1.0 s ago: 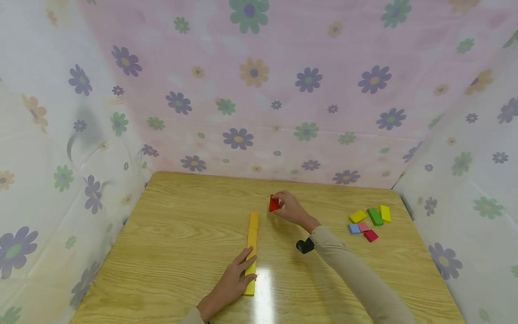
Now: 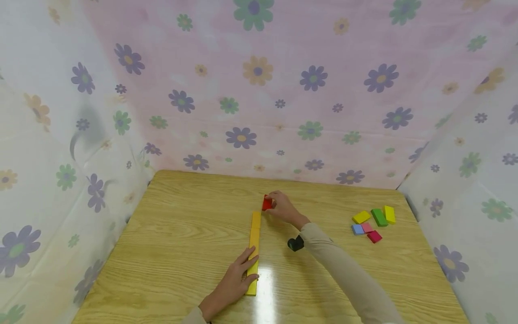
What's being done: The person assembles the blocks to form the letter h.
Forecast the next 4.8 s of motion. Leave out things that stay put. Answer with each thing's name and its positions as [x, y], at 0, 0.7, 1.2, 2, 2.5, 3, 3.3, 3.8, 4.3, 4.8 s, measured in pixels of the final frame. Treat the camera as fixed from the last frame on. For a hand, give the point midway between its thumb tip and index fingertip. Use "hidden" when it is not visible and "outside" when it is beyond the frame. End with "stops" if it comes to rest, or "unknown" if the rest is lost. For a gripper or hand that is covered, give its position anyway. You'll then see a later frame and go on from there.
red rectangular block: [267, 203] [260, 203] stops
right hand: [270, 206] [262, 205] [259, 206] [262, 208] [268, 206] [283, 209] [291, 210] [300, 212] [312, 214] [330, 215]

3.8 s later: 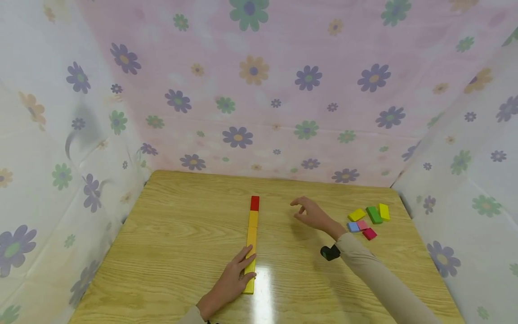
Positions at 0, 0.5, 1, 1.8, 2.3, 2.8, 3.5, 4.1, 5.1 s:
yellow rectangular block: [357, 215] [357, 215] [357, 215] [357, 215] [357, 215] [356, 214] [353, 213] [346, 211] [322, 239]
right hand: [297, 211] [308, 212] [326, 213] [349, 213] [357, 213] [357, 215] [356, 214] [347, 211] [324, 240]

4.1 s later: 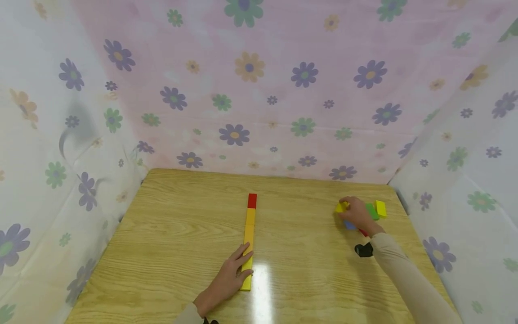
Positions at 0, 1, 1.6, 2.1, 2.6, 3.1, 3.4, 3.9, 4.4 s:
yellow rectangular block: [342, 208] [318, 236] [311, 249] [306, 256] [300, 266] [295, 273] [294, 276] [293, 279] [293, 282]
right hand: [344, 208] [321, 237] [314, 252] [309, 259] [303, 268] [298, 276] [296, 279] [295, 284] [295, 288]

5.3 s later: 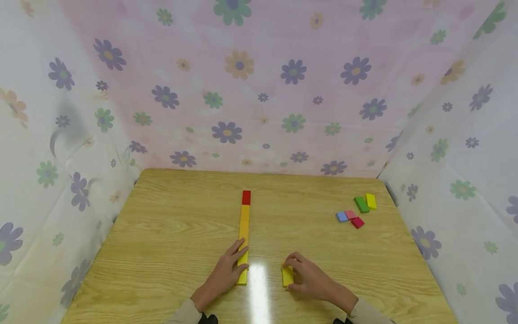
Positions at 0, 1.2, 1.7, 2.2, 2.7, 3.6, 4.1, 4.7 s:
right hand: [289, 280] [306, 260] [318, 250] [331, 236] [342, 221] [361, 207] [366, 204] [364, 210]

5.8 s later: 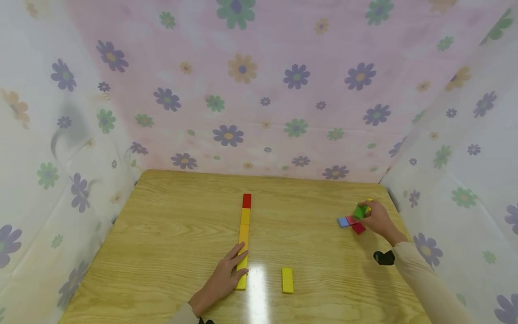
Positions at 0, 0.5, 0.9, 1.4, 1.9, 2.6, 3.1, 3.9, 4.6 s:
green rectangular block: [360, 212] [351, 215] [341, 218] [330, 222] [320, 226] [309, 232] [300, 237] [293, 245] [289, 250]
right hand: [364, 214] [355, 217] [345, 220] [334, 225] [324, 229] [312, 235] [304, 240] [297, 248] [293, 255]

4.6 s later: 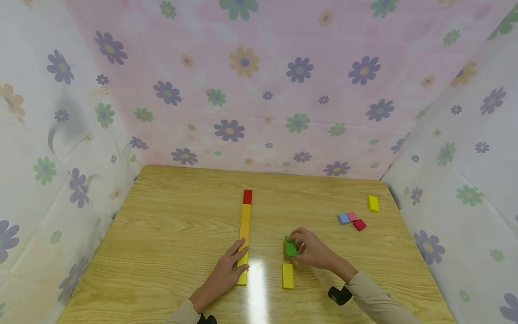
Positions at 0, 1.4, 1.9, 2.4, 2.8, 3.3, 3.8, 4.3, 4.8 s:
right hand: [294, 251] [291, 256] [289, 260] [288, 262] [288, 263] [292, 255] [307, 242] [319, 233] [332, 226]

